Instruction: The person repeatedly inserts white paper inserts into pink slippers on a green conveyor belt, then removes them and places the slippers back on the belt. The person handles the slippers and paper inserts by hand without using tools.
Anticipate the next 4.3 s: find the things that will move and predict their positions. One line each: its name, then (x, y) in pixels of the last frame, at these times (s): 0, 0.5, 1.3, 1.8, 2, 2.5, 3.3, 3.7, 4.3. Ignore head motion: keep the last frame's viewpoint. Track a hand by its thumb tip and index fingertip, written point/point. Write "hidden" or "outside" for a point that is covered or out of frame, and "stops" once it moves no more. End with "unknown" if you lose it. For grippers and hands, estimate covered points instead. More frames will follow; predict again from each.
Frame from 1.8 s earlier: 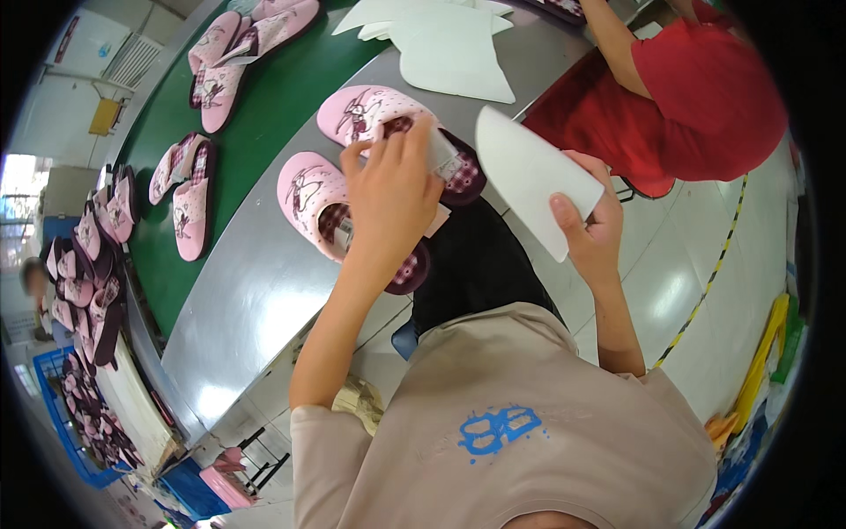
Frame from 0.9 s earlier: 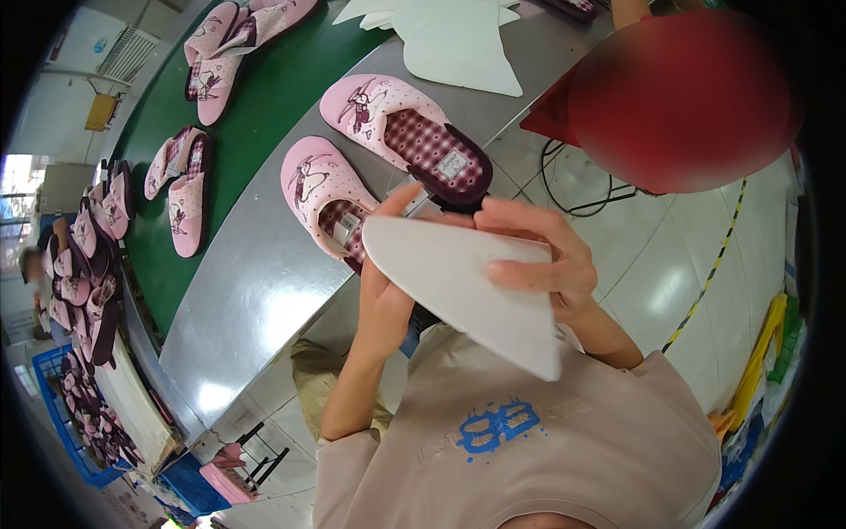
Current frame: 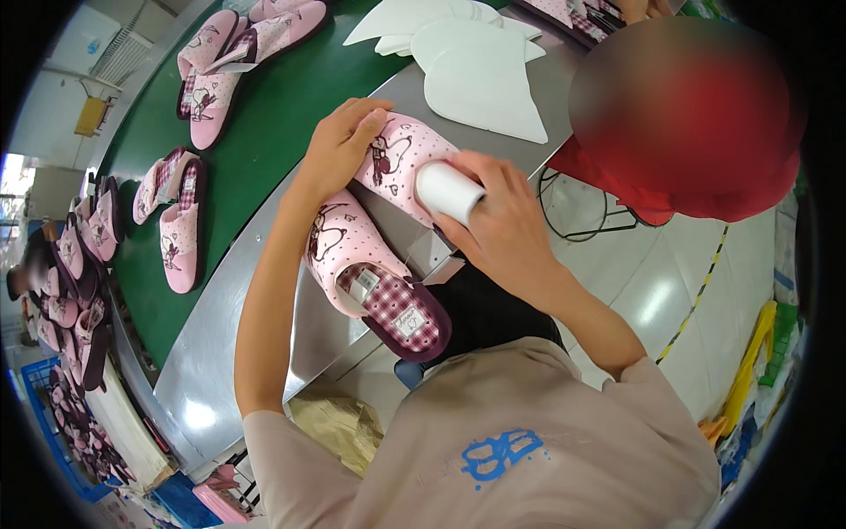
pink cartoon slipper: (410, 165) (390, 166) (387, 165) (409, 177) (405, 176) (409, 197) (382, 200) (335, 223) hidden
pink cartoon slipper: (374, 278) (374, 278) (374, 278) (374, 278) (374, 278) (374, 278) (365, 283) (343, 298) hidden
white paper insert: (449, 192) (454, 167) (427, 152) (405, 181) (405, 187) hidden hidden hidden hidden
left hand: (378, 112)/(386, 110) (341, 121)/(344, 135) (339, 118)/(360, 140) (317, 120)/(340, 141) (300, 118)/(316, 142) (335, 189)/(360, 153) (262, 231)/(265, 207) (249, 290)/(236, 269) (176, 212)/(176, 213)
right hand: (443, 218)/(460, 196) (438, 188)/(453, 172) (415, 174)/(423, 166) (394, 219)/(400, 202) (392, 231)/(394, 206) (413, 256)/(391, 215) (390, 245)/(396, 222) (359, 263)/(352, 238) (454, 74)/(450, 33)

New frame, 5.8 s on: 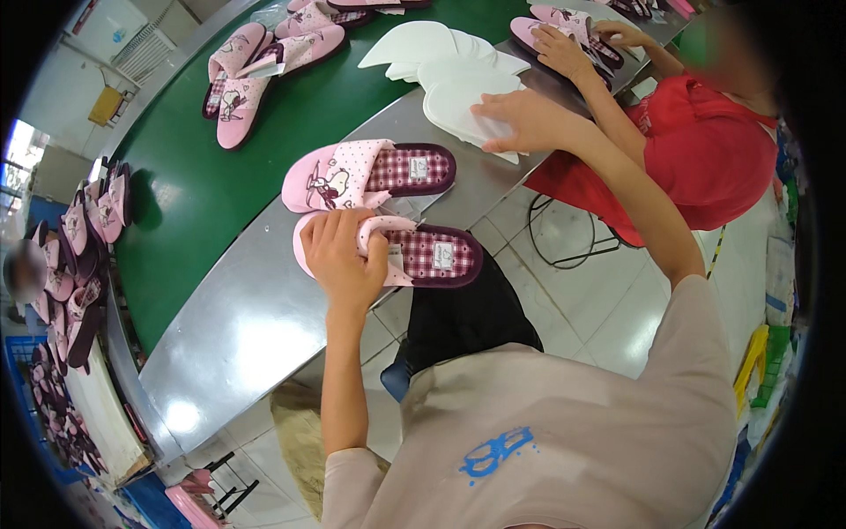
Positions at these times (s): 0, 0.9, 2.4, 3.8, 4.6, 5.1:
white paper insert: (473, 108) (478, 116) (451, 362) (477, 248) (398, 244) (420, 240)
left hand: (375, 231)/(369, 216) (368, 304)/(352, 254) (425, 435)/(373, 268) (376, 293)/(333, 210) (376, 290)/(351, 213) (369, 294)/(344, 222)
right hand: (490, 145)/(474, 109) (488, 123)/(486, 67) (466, 288)/(452, 311) (499, 275)/(500, 229) (396, 263)/(382, 242) (429, 253)/(423, 224)

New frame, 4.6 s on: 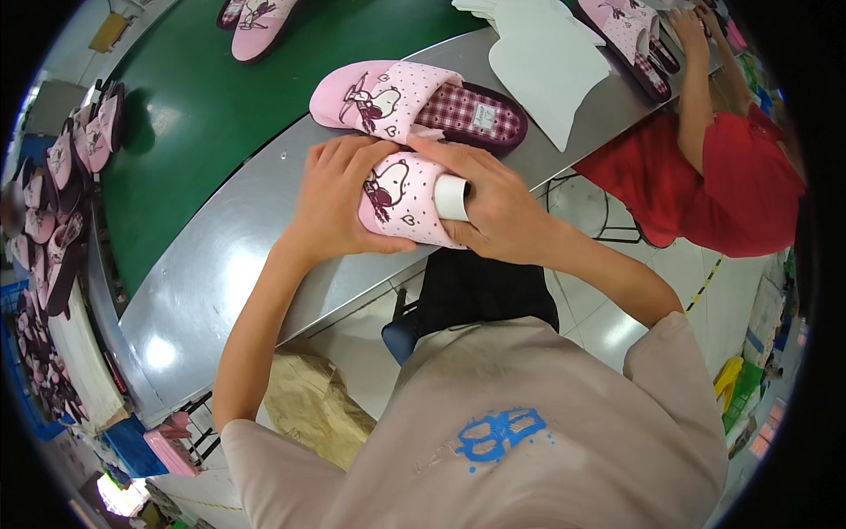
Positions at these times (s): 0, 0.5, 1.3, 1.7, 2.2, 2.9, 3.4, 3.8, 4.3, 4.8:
pink cartoon slipper: (416, 198) (420, 204) (432, 208) (447, 217) (437, 233) (437, 228) (399, 212) (401, 231) stops
white paper insert: (452, 197) (478, 198) (449, 196) hidden hidden hidden hidden hidden hidden hidden
white paper insert: (545, 82) (545, 82) (545, 82) (545, 82) (545, 82) (545, 82) (545, 82) (561, 61) stops
left hand: (408, 245)/(395, 151) (398, 248)/(385, 160) (423, 240)/(394, 161) (381, 186)/(375, 158) (330, 194)/(328, 210) (336, 177)/(345, 189) (347, 164)/(355, 168) (366, 176)/(374, 180) (361, 179)/(371, 172) (357, 179)/(367, 171)
right hand: (442, 218)/(430, 192) (482, 213)/(482, 180) (470, 219)/(466, 198) (414, 249)/(423, 226) (417, 307)/(384, 250) (428, 281)/(437, 259) (509, 98)/(531, 54) (535, 78)/(529, 68) (547, 95)/(546, 85) (549, 89)/(551, 87)

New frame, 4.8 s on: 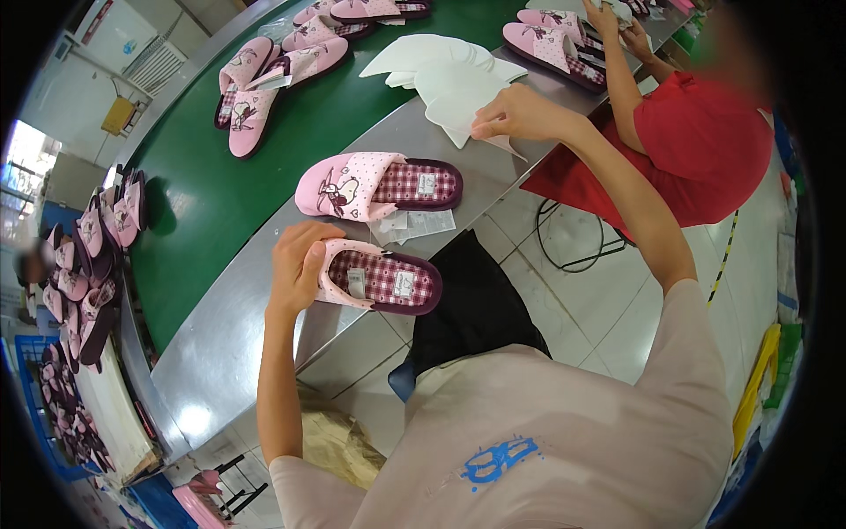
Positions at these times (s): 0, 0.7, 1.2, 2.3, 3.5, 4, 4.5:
white paper insert: (473, 108) (467, 129) (461, 121) (380, 245) (371, 167) (418, 175) (370, 173)
left hand: (321, 242)/(336, 236) (322, 247)/(337, 239) (335, 258)/(308, 202) (405, 282)/(313, 182) (372, 215)/(350, 160) (372, 217)/(355, 163) (375, 213)/(361, 159)
right hand: (474, 132)/(483, 129) (485, 132)/(494, 83) (510, 73)/(503, 63) (466, 263)/(433, 207) (377, 196)/(380, 181) (453, 183)/(453, 171) (384, 192)/(382, 182)

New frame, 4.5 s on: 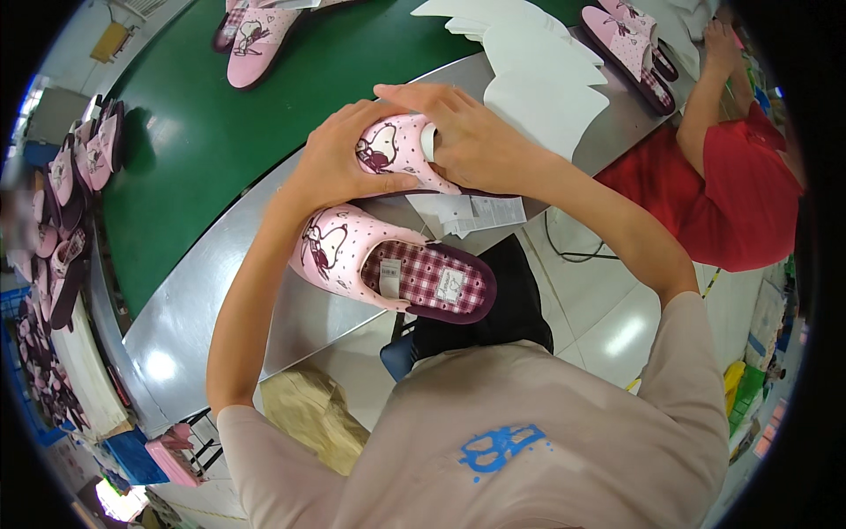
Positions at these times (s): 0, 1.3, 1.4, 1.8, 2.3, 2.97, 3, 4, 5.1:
pink cartoon slipper: (412, 152) (433, 152) (418, 155) (428, 172) (423, 173) (402, 172) (403, 171) hidden hidden
white paper insert: (430, 142) (477, 158) (464, 156) (480, 167) hidden hidden hidden hidden hidden
pink cartoon slipper: (259, 44) (259, 44) (259, 44) (259, 44) (259, 44) (259, 44) (259, 44) (257, 37) (539, 185)
pink cartoon slipper: (229, 24) (229, 24) (229, 24) (229, 24) (229, 24) (229, 24) (229, 24) (229, 24) (358, 188)
left hand: (411, 184)/(402, 112) (335, 109)/(329, 128) (333, 116)/(333, 132) (364, 158)/(371, 139) (376, 174)/(380, 145) (306, 122)/(318, 124) (302, 119)/(315, 120) (287, 42)/(238, 26) (451, 271)/(446, 173)
right hand: (424, 159)/(425, 146) (474, 216)/(470, 177) (453, 226)/(447, 178) (413, 213)/(392, 194) (391, 216)/(374, 196) (376, 247)/(391, 188) (376, 242)/(388, 187) (528, 128)/(536, 80) (528, 168)/(540, 121)

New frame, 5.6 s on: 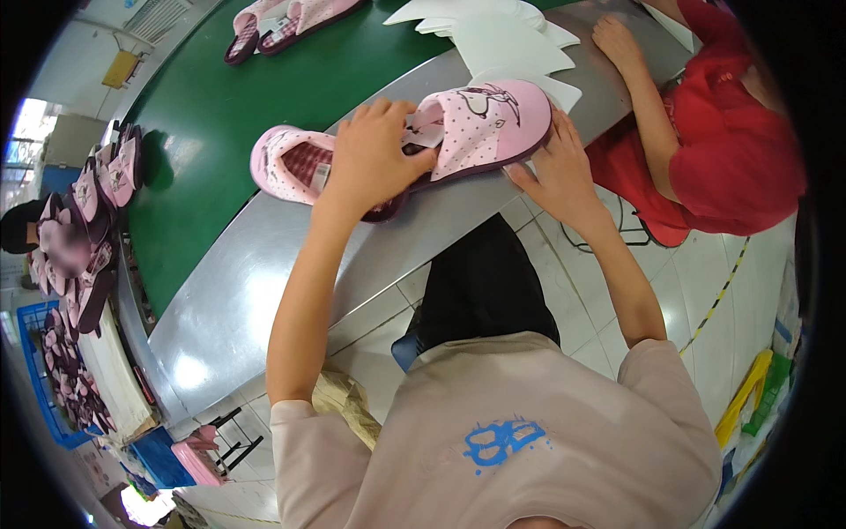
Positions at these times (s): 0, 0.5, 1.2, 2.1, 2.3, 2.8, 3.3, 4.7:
pink cartoon slipper: (469, 132) (454, 169) (400, 151) (418, 155) stops
pink cartoon slipper: (304, 168) (294, 203) (313, 246) (342, 240) (355, 225) (335, 235) (335, 235) (372, 280)
white paper insert: (555, 95) (553, 129) (500, 104) (550, 180) (520, 216) (415, 355) (373, 355) (416, 270)
left hand: (421, 146)/(404, 120) (378, 183)/(363, 168) (377, 158)/(379, 209) (419, 308)/(417, 281) (440, 339)/(435, 313) (403, 427)/(374, 264) (388, 394)/(306, 267) (364, 317)/(329, 239)
right hand: (510, 166)/(521, 129) (519, 204)/(526, 155) (522, 156)/(514, 110) (611, 227)/(612, 198) (604, 235)/(602, 200) (484, 290)/(450, 294) (476, 383)/(455, 329) (443, 286)/(454, 244)

